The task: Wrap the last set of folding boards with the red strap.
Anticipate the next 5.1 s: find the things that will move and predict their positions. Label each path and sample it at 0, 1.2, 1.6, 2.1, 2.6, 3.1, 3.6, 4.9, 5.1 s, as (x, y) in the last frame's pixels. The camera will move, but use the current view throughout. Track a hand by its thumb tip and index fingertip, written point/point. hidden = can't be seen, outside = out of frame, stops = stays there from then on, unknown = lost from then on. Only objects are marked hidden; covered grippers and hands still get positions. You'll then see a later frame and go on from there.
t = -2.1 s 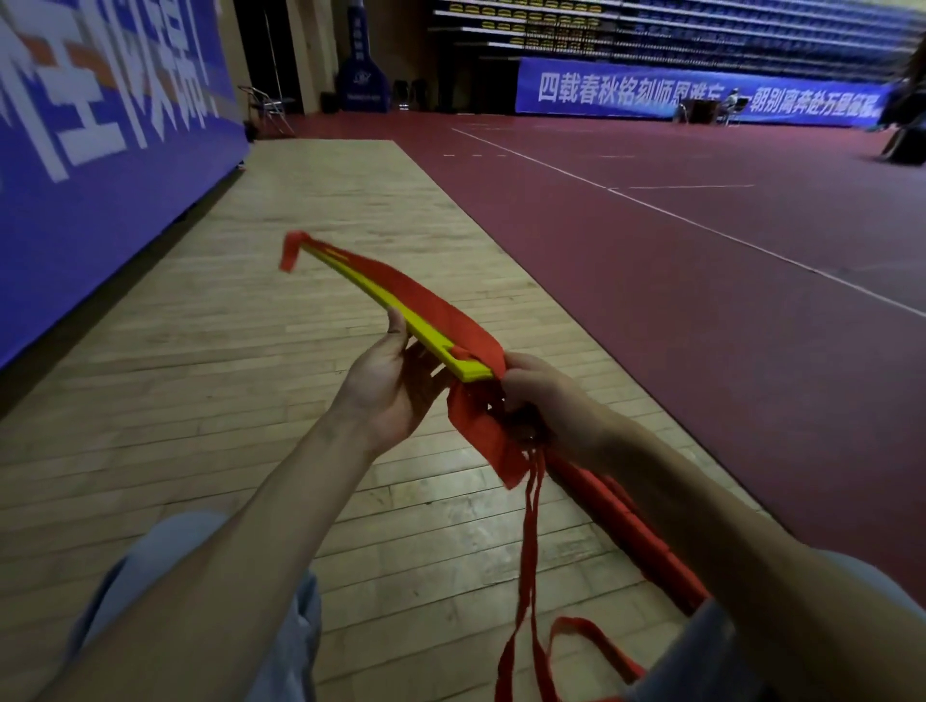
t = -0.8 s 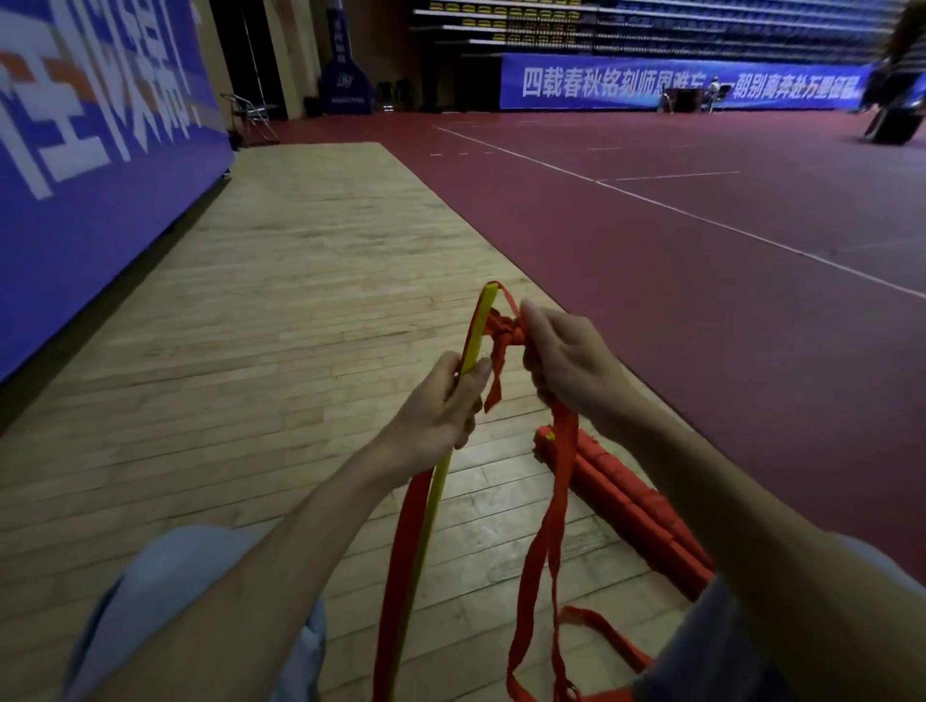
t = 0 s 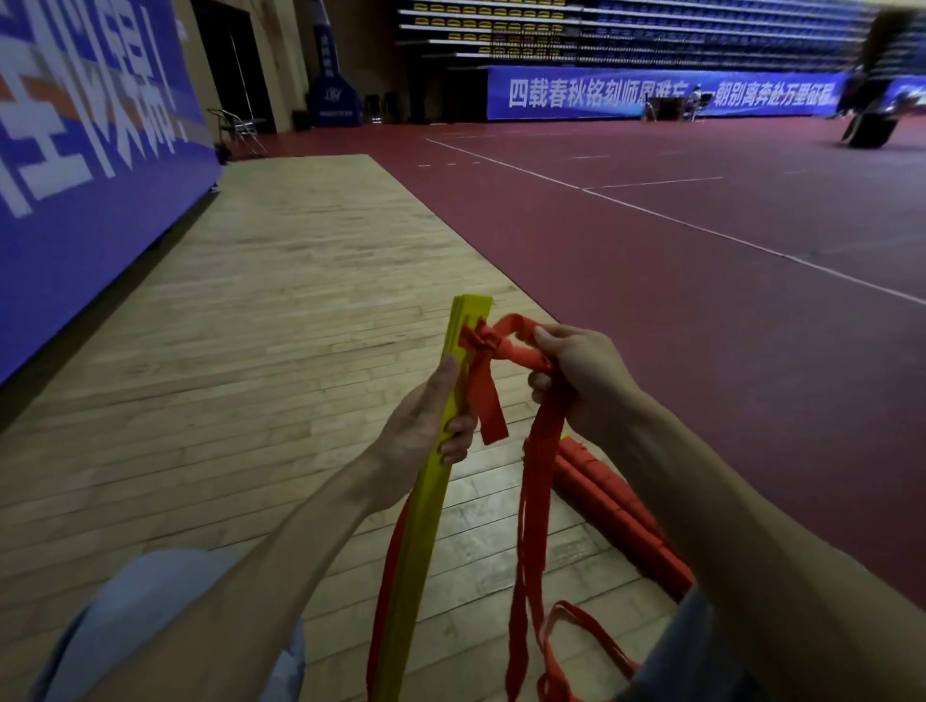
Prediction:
yellow folding boards: (428, 492) (432, 469) (407, 519) (447, 501) (421, 438) (465, 480) (466, 474) (408, 502) (426, 509)
red strap: (544, 441) (565, 448) (542, 484) (546, 458) (526, 489) (536, 509) (601, 499) (571, 486) (522, 488)
left hand: (460, 352)/(472, 401) (476, 394)/(468, 381) (482, 411)/(468, 376) (510, 416)/(507, 413) (450, 390)/(452, 395) (509, 427)/(502, 400) (512, 430)/(516, 453) (470, 372)/(466, 420) (484, 378)/(486, 429)
right hand: (529, 330)/(510, 334) (509, 306)/(505, 358) (436, 369)/(460, 394) (495, 308)/(486, 342) (463, 360)/(463, 397) (486, 340)/(478, 387) (526, 344)/(534, 383) (519, 374)/(508, 382) (518, 374)/(502, 388)

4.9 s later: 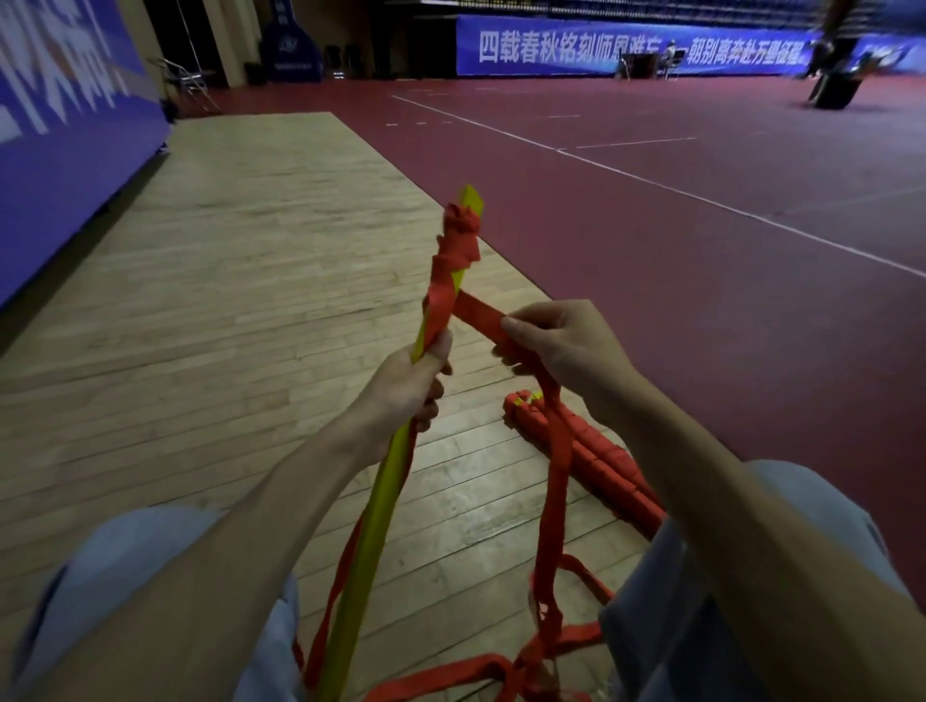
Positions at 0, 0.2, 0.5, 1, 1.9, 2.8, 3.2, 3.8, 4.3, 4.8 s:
yellow folding boards: (396, 452) (414, 458) (429, 426) (492, 397) (491, 350) (483, 368) (485, 339) (459, 361) (507, 370) (484, 381)
red strap: (557, 427) (509, 432) (535, 453) (543, 440) (548, 400) (544, 392) (544, 357) (554, 426) (561, 376) (558, 416)
left hand: (455, 321)/(452, 371) (469, 327)/(471, 381) (474, 361)/(453, 361) (526, 390)/(486, 352) (501, 354)/(504, 343) (495, 376)/(491, 324) (499, 356)/(488, 322) (488, 374)/(458, 296) (545, 381)/(527, 313) (496, 386)/(488, 367)
right hand: (504, 321)/(493, 329) (503, 322)/(487, 335) (473, 313)/(488, 343) (526, 264)/(522, 315) (531, 265)/(523, 300) (523, 284)/(512, 322) (529, 261)/(524, 284) (493, 277)/(488, 334) (558, 242)/(528, 295) (495, 305)/(501, 358)

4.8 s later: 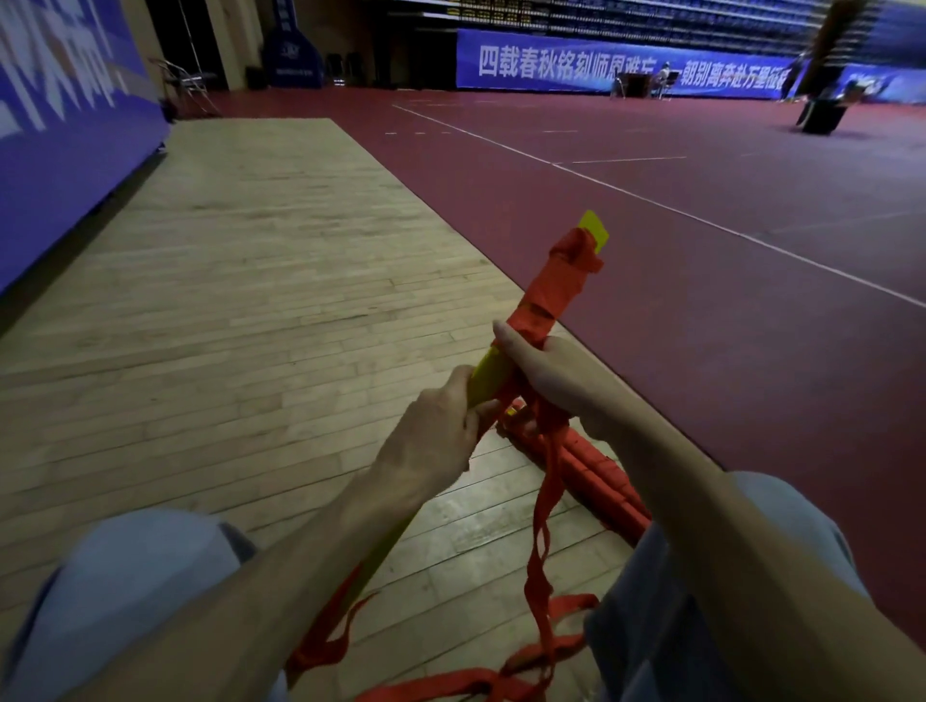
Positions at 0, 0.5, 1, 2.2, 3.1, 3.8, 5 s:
yellow folding boards: (480, 391) (520, 376) (488, 363) (503, 352) (483, 358) (512, 343) (507, 364)
red strap: (551, 427) (535, 438) (543, 435) (534, 441) (526, 422) (543, 412) (568, 436)
left hand: (491, 396)/(484, 378) (542, 406)/(504, 343) (495, 386)/(482, 368) (505, 366)/(498, 371) (512, 392)/(496, 378) (505, 371)/(506, 383) (516, 402)/(511, 398)
right hand: (493, 318)/(497, 369) (590, 264)/(538, 273) (500, 294)/(496, 358) (510, 290)/(499, 334) (514, 285)/(501, 330) (520, 305)/(510, 324) (527, 294)/(522, 357)

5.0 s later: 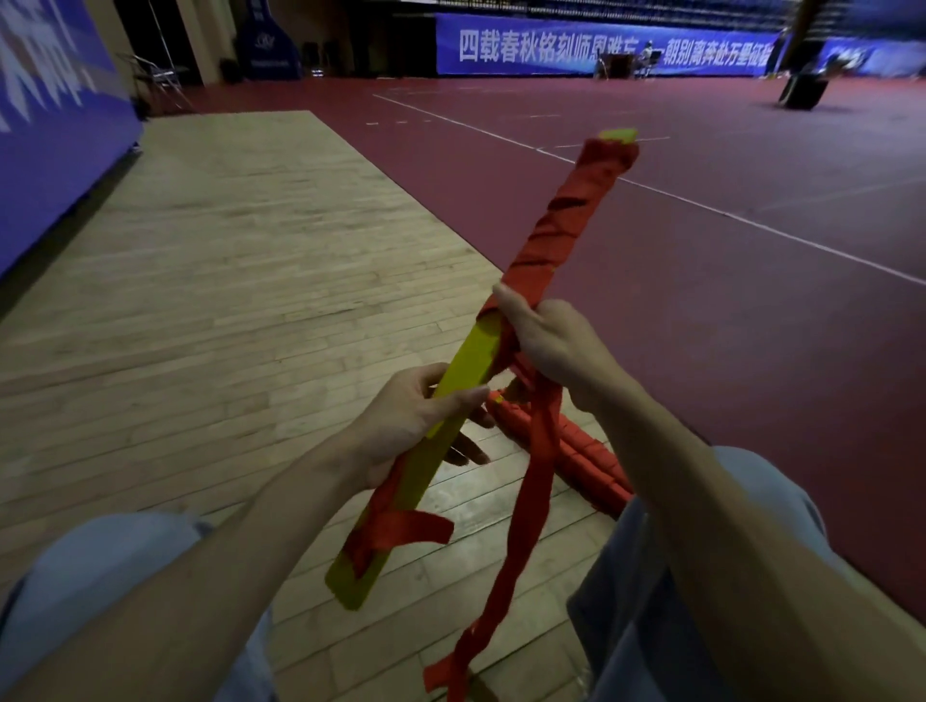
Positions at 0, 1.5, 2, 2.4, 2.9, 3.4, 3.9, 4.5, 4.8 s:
yellow folding boards: (480, 350) (520, 315) (490, 330) (516, 283) (534, 278) (555, 245) (503, 308) (555, 260) (538, 282)
red strap: (544, 420) (514, 431) (514, 429) (492, 393) (503, 403) (512, 410) (502, 420) (503, 387) (498, 408)
left hand: (489, 388)/(487, 384) (510, 399)/(490, 345) (463, 394)/(449, 380) (455, 364)/(459, 334) (447, 371)/(436, 342) (465, 358)/(475, 355) (472, 378)/(438, 386) (454, 353)/(464, 356) (459, 389)/(428, 353)
right hand: (497, 278)/(496, 343) (523, 288)/(492, 287) (459, 306)/(465, 362) (493, 277)/(471, 311) (479, 274)/(460, 342) (528, 254)/(481, 295) (465, 310)/(459, 363) (472, 294)/(477, 319) (466, 311)/(453, 358)

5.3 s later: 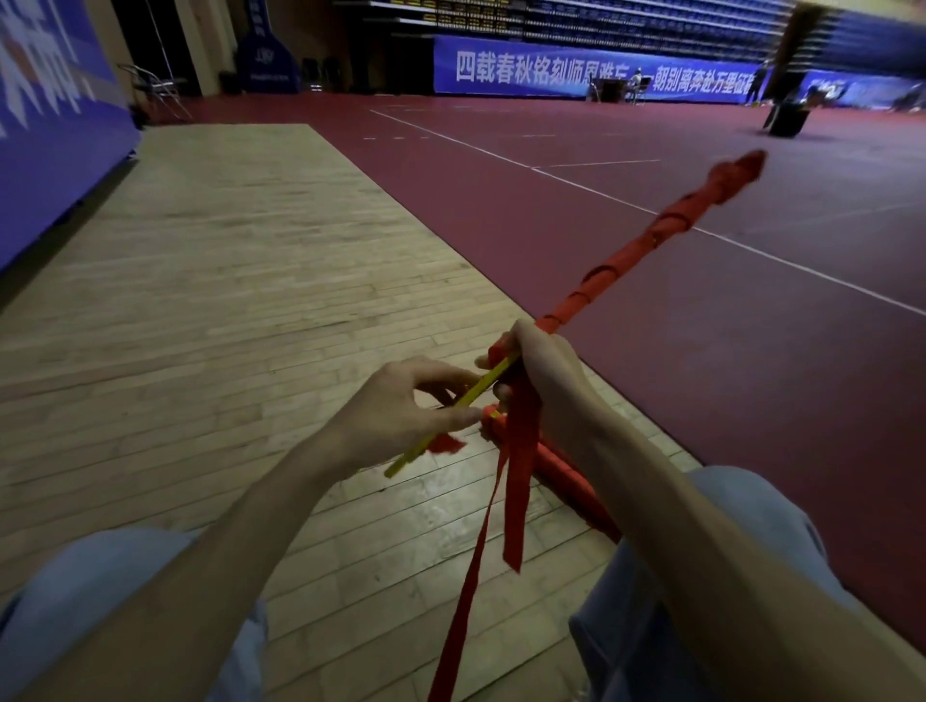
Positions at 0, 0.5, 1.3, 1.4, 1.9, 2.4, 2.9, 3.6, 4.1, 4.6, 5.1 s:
yellow folding boards: (570, 304) (523, 340) (540, 289) (534, 289) (542, 317) (535, 311) (563, 256) (516, 297) (480, 319) (368, 347) (362, 347)
red strap: (521, 420) (522, 442) (505, 422) (507, 425) (532, 450) (531, 455) (533, 435) (519, 449) (469, 441) (389, 438) (391, 446)
left hand: (488, 412)/(490, 378) (469, 428)/(458, 417) (497, 428)/(507, 413) (493, 429)/(490, 424) (507, 408)/(477, 387) (469, 420)/(472, 418) (503, 408)/(505, 413) (501, 422)/(473, 408) (399, 306)/(429, 331) (406, 342)/(390, 322) (364, 304)/(347, 309)
right hand: (503, 344)/(486, 356) (482, 332)/(467, 385) (488, 305)/(470, 340) (481, 306)/(469, 346) (493, 320)/(495, 361) (469, 328)/(475, 400) (500, 314)/(484, 332) (458, 337)/(473, 368) (446, 371)/(422, 371) (364, 471)/(392, 480) (381, 491)/(396, 490)

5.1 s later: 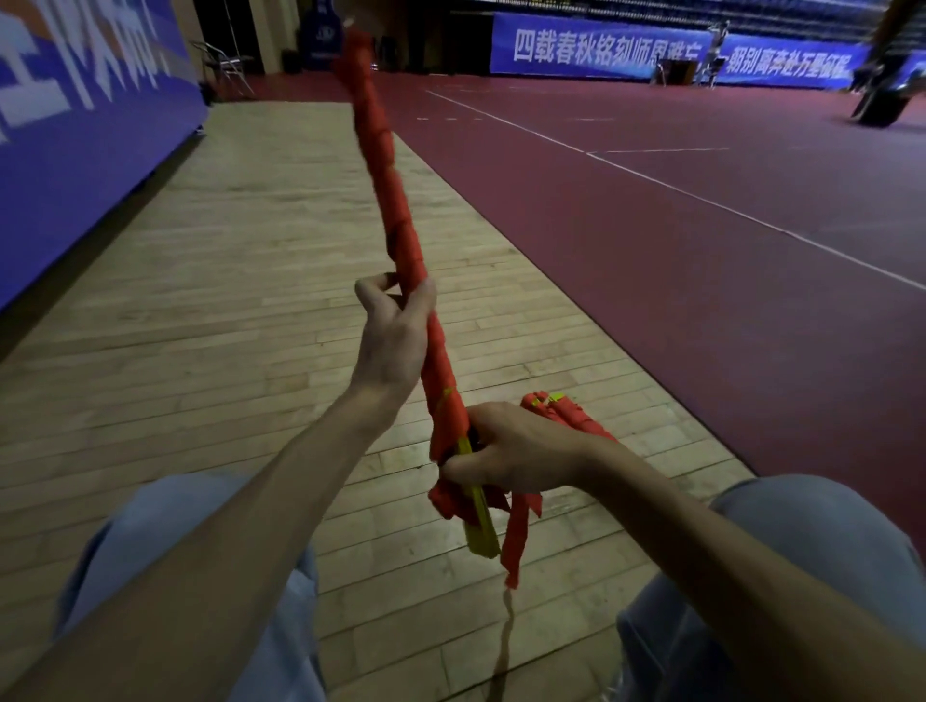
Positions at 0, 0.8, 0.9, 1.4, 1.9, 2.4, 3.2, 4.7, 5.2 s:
yellow folding boards: (425, 318) (435, 352) (437, 366) (421, 293) (428, 299) (406, 286) (415, 261) (448, 301) (436, 270)
red strap: (449, 420) (448, 425) (449, 424) (444, 408) (453, 427) (453, 410) (445, 390) (449, 397) (461, 381)
left hand: (430, 276)/(412, 280) (469, 309)/(468, 306) (455, 299)/(466, 311) (438, 275)/(437, 293) (466, 288)/(468, 313) (432, 274)/(426, 290) (435, 277)/(446, 289) (465, 298)/(467, 281) (468, 293)/(468, 287)
right hand: (436, 464)/(451, 464) (435, 469)/(470, 482) (435, 469)/(465, 483) (437, 460)/(443, 451) (467, 477)/(473, 474) (445, 451)/(449, 446) (433, 440)/(457, 438) (448, 423)/(461, 436) (440, 429)/(458, 416)

